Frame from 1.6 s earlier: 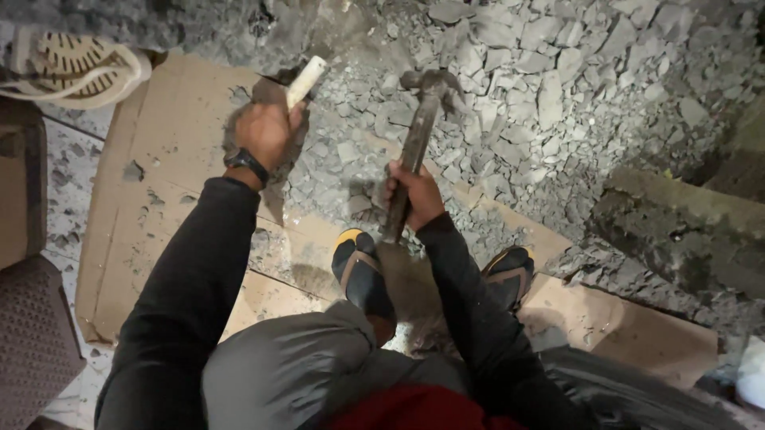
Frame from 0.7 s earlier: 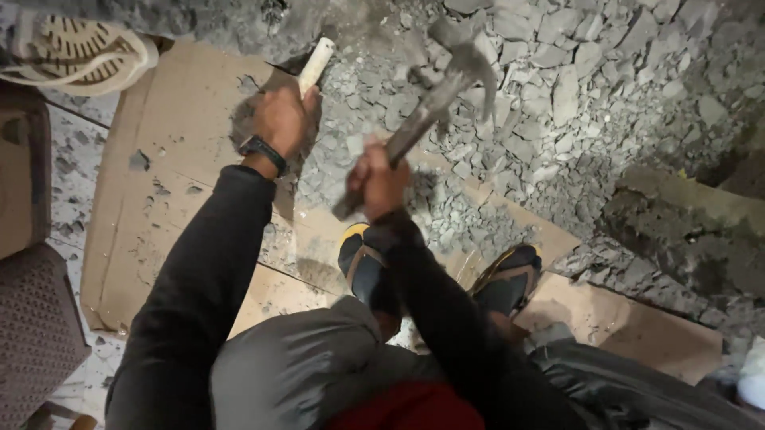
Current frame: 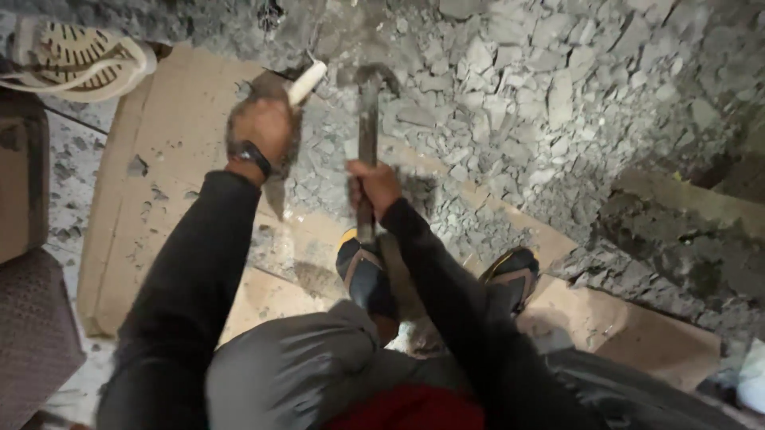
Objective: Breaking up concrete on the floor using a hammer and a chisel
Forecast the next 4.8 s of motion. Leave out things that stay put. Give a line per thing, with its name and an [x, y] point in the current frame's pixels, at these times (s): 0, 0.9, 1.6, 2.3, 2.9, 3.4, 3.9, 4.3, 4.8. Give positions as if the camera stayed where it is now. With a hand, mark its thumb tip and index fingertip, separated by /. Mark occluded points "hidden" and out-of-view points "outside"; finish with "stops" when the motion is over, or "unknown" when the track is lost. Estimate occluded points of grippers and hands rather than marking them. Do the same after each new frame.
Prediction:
claw hammer: [368, 137] [375, 138] [376, 142] [370, 152] [370, 144] [411, 141] [397, 144] [369, 147] [362, 159]
chisel with white pipe handle: [302, 87] [304, 84] [313, 110] [306, 83] [303, 84] [303, 86] [302, 78] [279, 95] [274, 92]
left hand: [291, 100]/[279, 108] [305, 105]/[291, 123] [306, 131]/[293, 128] [305, 100]/[286, 112] [304, 103]/[280, 95] [306, 102]/[283, 106] [302, 100]/[283, 114] [270, 120]/[251, 88] [262, 112]/[244, 94]
right hand: [346, 162]/[351, 176] [361, 169]/[370, 181] [356, 166]/[366, 176] [330, 165]/[332, 165] [347, 163]/[347, 171] [366, 163]/[369, 164] [359, 161]/[362, 167] [357, 170]/[362, 182] [355, 182]/[370, 196]

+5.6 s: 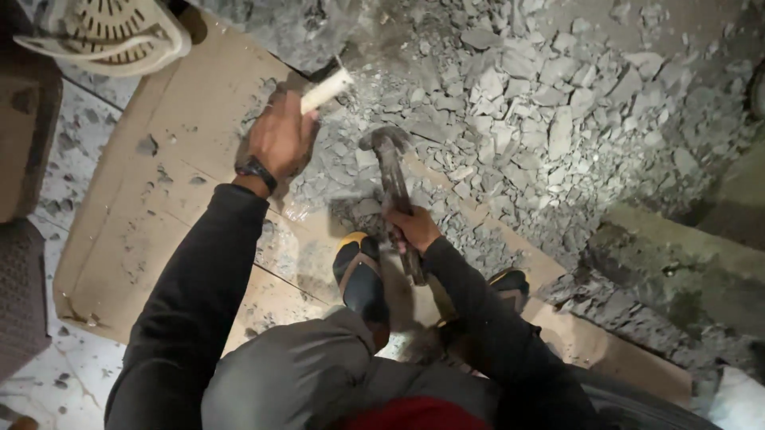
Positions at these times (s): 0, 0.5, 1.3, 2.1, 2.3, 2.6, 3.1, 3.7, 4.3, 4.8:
claw hammer: [397, 191] [396, 188] [409, 123] [408, 143] [413, 166] [406, 168] [403, 152] [449, 126] [423, 181] [426, 172]
chisel with white pipe handle: [322, 94] [289, 74] [278, 54] [284, 118] [295, 108] [308, 65] [302, 37] [302, 40] [357, 83] [319, 66]
left hand: [313, 115]/[296, 112] [294, 101]/[286, 103] [282, 79]/[256, 89] [283, 142]/[264, 137] [296, 136]/[279, 131] [300, 94]/[279, 80] [293, 65]/[268, 63] [295, 64]/[266, 47] [345, 113]/[331, 99] [323, 99]/[304, 88]
right hand: [386, 213]/[392, 232] [386, 212]/[392, 219] [393, 171]/[383, 131] [403, 164]/[418, 170] [405, 193]/[410, 200] [403, 197]/[410, 198] [394, 181]/[396, 185] [378, 145]/[380, 152] [403, 196]/[405, 206] [409, 192]/[412, 202]

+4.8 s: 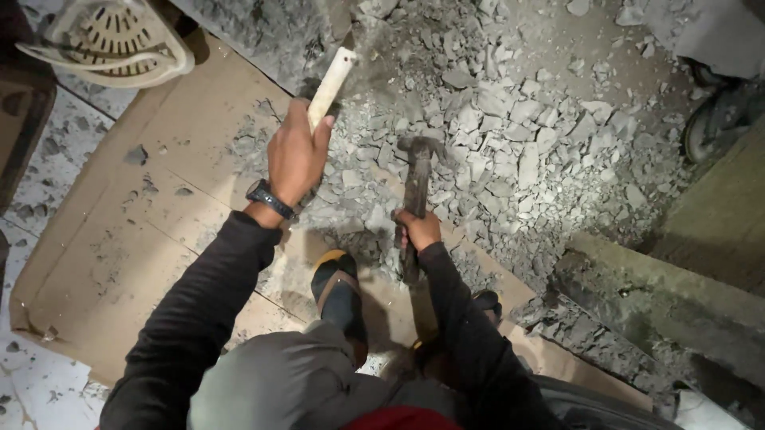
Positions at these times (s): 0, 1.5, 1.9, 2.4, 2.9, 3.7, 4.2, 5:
claw hammer: [416, 196] [433, 115] [409, 159] [404, 187] [408, 144] [454, 137] [403, 143] [463, 142]
chisel with white pipe handle: [327, 92] [343, 77] [350, 120] [342, 93] [360, 82] [357, 105] [359, 88] [356, 84]
left hand: [329, 121]/[312, 110] [356, 101]/[347, 113] [362, 148]/[348, 152] [342, 115]/[331, 125] [360, 104]/[350, 120] [360, 132]/[344, 134] [357, 110]/[346, 122] [359, 107]/[347, 119]
right hand: [399, 214]/[402, 224] [444, 112]/[410, 143] [415, 152]/[398, 181] [394, 183]/[391, 202] [418, 127]/[395, 157] [464, 134]/[431, 157] [415, 135]/[388, 163] [470, 133]/[439, 144]

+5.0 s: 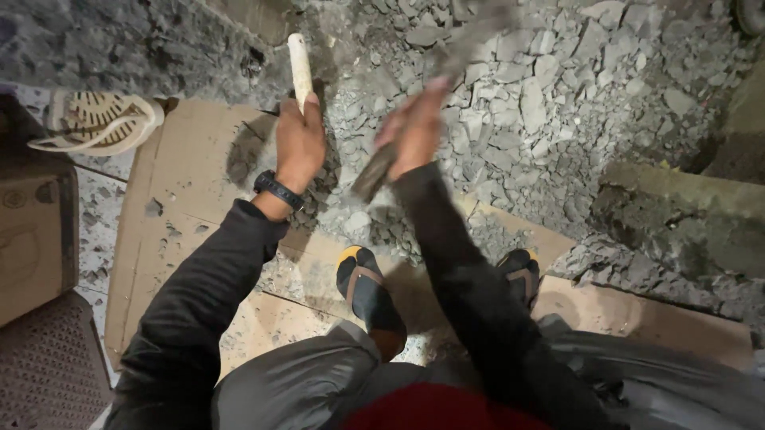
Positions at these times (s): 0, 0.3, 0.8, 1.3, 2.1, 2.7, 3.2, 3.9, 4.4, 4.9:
claw hammer: [424, 102] [419, 103] [429, 89] [358, 132] [371, 199] [372, 198] [372, 199] [338, 103] [366, 123] [388, 165]
chisel with white pipe handle: [301, 76] [298, 75] [296, 75] [288, 73] [265, 87] [288, 95] [284, 95] [278, 85] [302, 124] [303, 104]
left hand: [311, 99]/[307, 114] [312, 98]/[309, 114] [309, 96]/[310, 115] [304, 96]/[312, 119] [276, 114]/[288, 126] [298, 118]/[291, 109] [293, 114]/[292, 116] [291, 105]/[278, 118] [310, 142]/[296, 144] [307, 131]/[291, 128]
right hand: [428, 89]/[402, 112] [435, 83]/[403, 114] [442, 71]/[408, 104] [340, 126]/[357, 151] [360, 202]/[374, 226] [360, 207]/[372, 220] [359, 210]/[370, 221] [350, 147]/[354, 132] [373, 155]/[380, 145] [381, 194]/[388, 200]

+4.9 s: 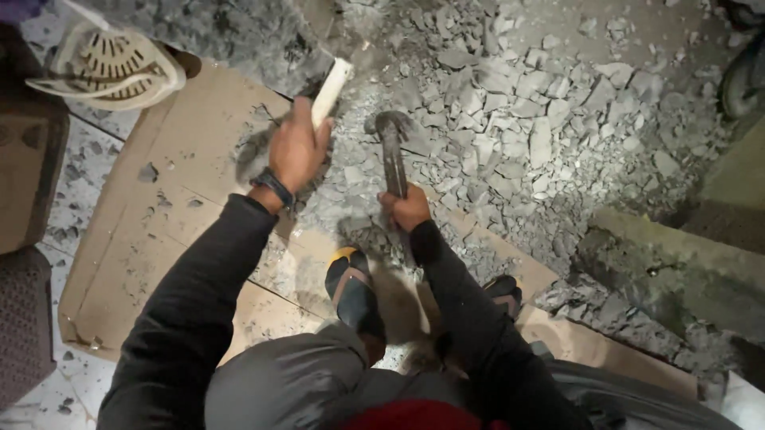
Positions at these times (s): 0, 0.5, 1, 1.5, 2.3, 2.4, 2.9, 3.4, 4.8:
claw hammer: [394, 170] [394, 165] [426, 137] [417, 141] [408, 179] [410, 178] [418, 143] [413, 126] [390, 132]
chisel with white pipe handle: [327, 96] [325, 81] [328, 79] [321, 81] [341, 87] [341, 85] [344, 81] [348, 79] [349, 73]
left hand: [327, 122]/[311, 117] [330, 104]/[312, 100] [334, 105]/[314, 103] [327, 104]/[311, 104] [335, 104]/[329, 113] [341, 103]/[329, 111] [351, 106]/[337, 110] [353, 105]/[336, 105] [354, 102]/[334, 103]
right hand: [383, 197]/[389, 203] [380, 187]/[388, 203] [413, 135]/[405, 163] [409, 134]/[384, 159] [395, 177]/[392, 195] [395, 176]/[394, 195] [420, 138]/[402, 164] [418, 118]/[395, 147] [398, 121]/[378, 151]

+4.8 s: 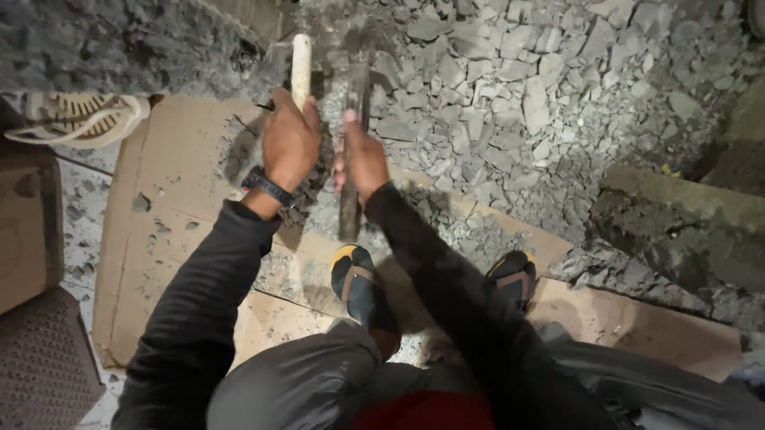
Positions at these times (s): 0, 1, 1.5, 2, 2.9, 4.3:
claw hammer: [355, 129] [389, 115] [396, 147] [402, 159] [377, 118] [399, 167]
chisel with white pipe handle: [301, 75] [293, 78] [306, 119] [279, 95] [271, 94] [290, 103]
left hand: [312, 105]/[294, 109] [306, 104]/[290, 110] [291, 137]/[282, 132] [282, 123]/[273, 128] [282, 116]/[271, 128] [293, 129]/[279, 129]
right hand: [360, 116]/[347, 150] [396, 94]/[380, 130] [389, 133]/[382, 160] [394, 154]/[392, 176] [332, 151]/[342, 167] [383, 189]/[390, 191]

